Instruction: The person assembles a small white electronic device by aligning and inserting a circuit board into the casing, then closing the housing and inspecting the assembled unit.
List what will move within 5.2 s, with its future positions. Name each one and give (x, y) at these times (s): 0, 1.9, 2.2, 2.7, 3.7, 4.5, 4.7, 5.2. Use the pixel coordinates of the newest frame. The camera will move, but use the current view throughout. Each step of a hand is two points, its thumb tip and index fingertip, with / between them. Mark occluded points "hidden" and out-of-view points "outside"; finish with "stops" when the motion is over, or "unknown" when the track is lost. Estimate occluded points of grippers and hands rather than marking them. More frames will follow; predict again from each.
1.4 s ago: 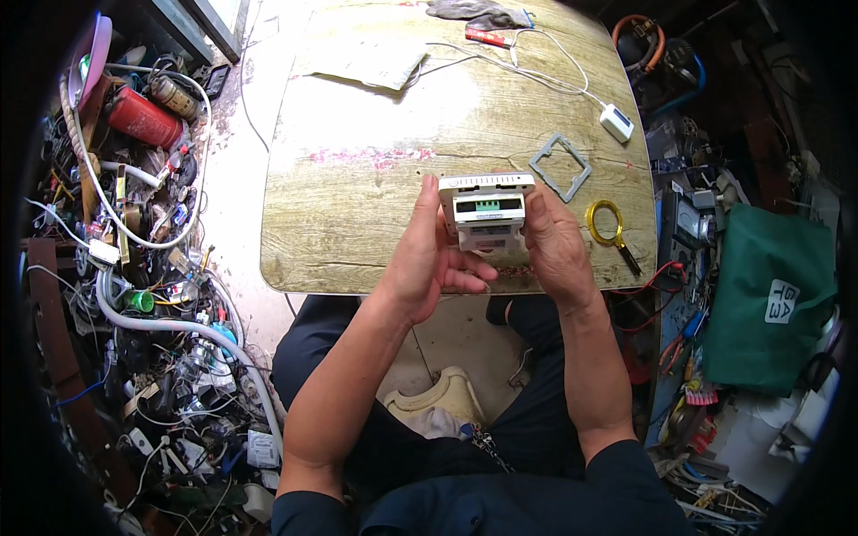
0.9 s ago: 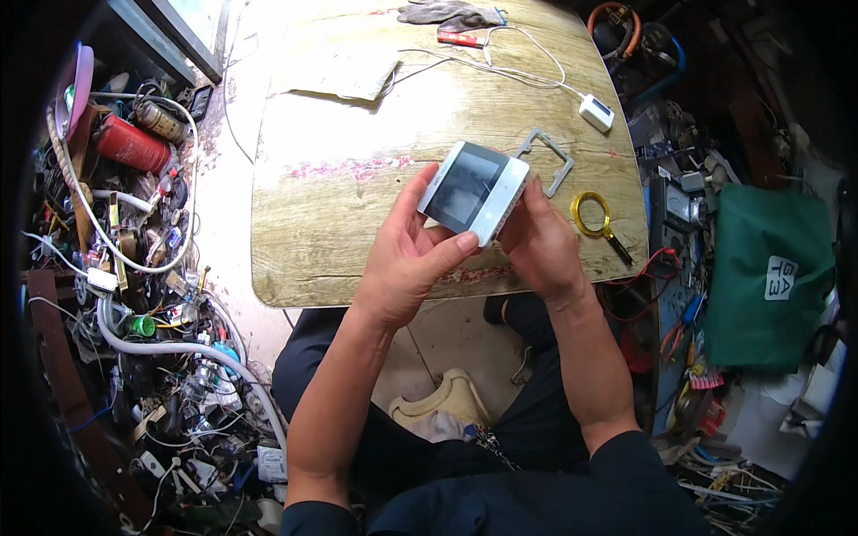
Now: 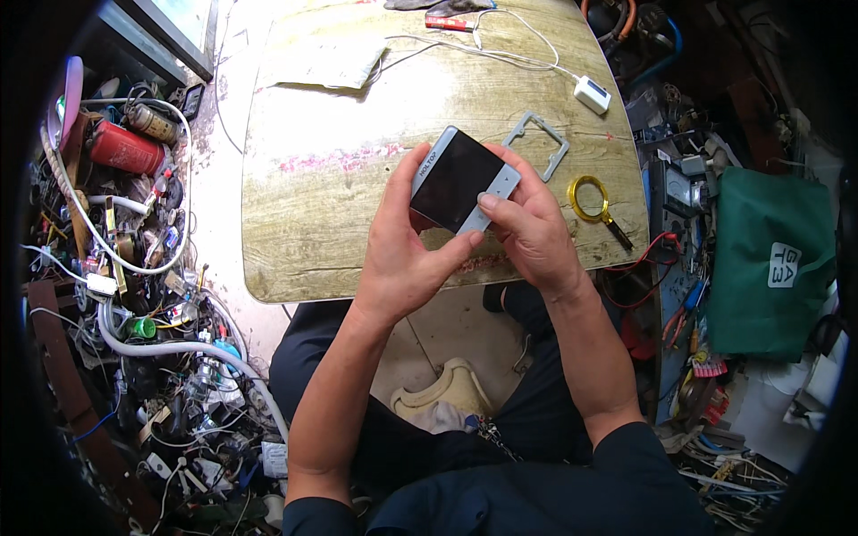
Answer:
white electronic device with screen: (464, 182) (445, 227) (449, 230) stops
left hand: (476, 235)/(424, 145) (399, 200)/(452, 185) (400, 207)/(457, 193) (399, 208)/(460, 195) unknown
right hand: (487, 194)/(481, 150) (457, 248)/(448, 189) (456, 251)/(454, 189) (457, 247)/(458, 187) stops

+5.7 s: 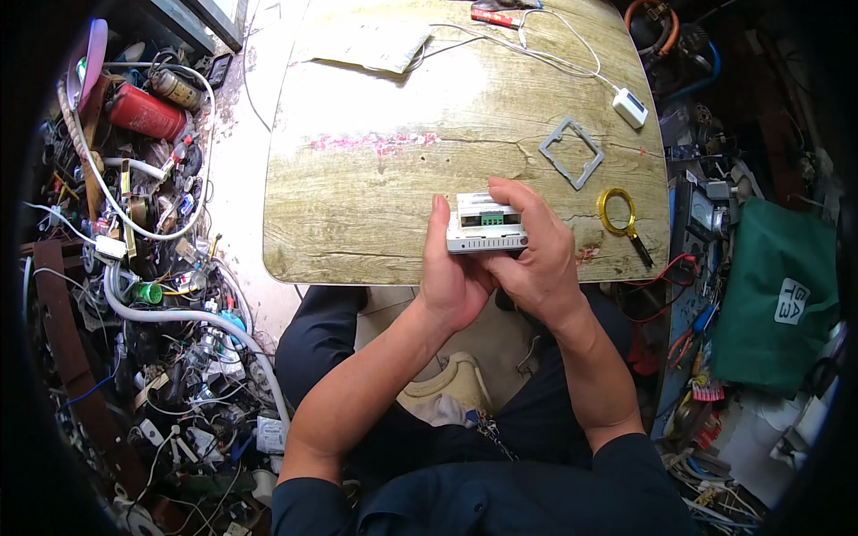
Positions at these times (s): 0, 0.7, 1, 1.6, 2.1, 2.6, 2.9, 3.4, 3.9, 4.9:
right hand: (482, 245)/(500, 193) (482, 244)/(500, 190) (481, 245)/(500, 192) (482, 245)/(502, 187) (483, 244)/(503, 183) (485, 243)/(503, 181) (485, 244)/(502, 181) (485, 244)/(503, 184) (481, 246)/(502, 190) (513, 230)/(503, 175)

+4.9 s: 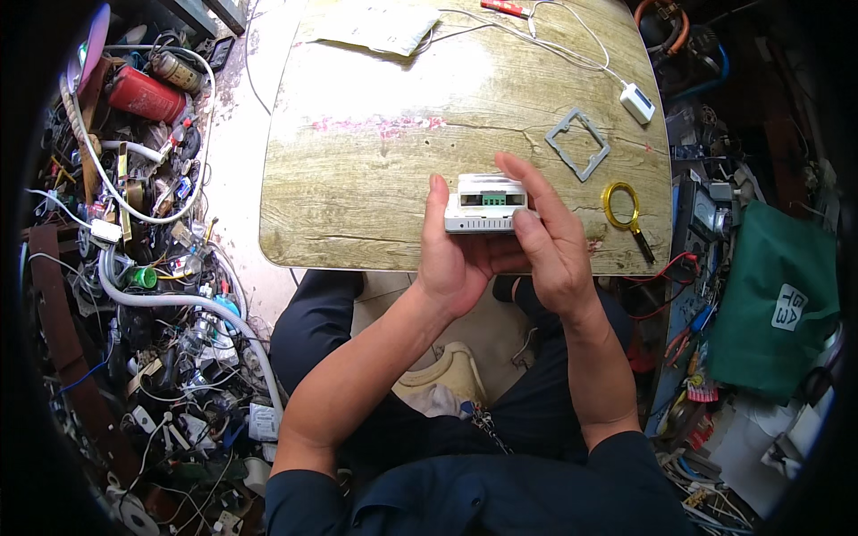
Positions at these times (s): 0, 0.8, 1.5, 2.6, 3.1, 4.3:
white electronic device with screen: (487, 204) (495, 206) (497, 208) (496, 211) stops
left hand: (426, 178)/(511, 183) (435, 175)/(510, 178) (439, 177)/(509, 179) (436, 182)/(518, 191) (439, 181)/(516, 190) (454, 167)/(519, 170)
right hand: (518, 218)/(509, 161) (495, 241)/(513, 159) (496, 230)/(512, 169) (554, 206)/(512, 174) (541, 209)/(514, 174) (505, 254)/(529, 165)

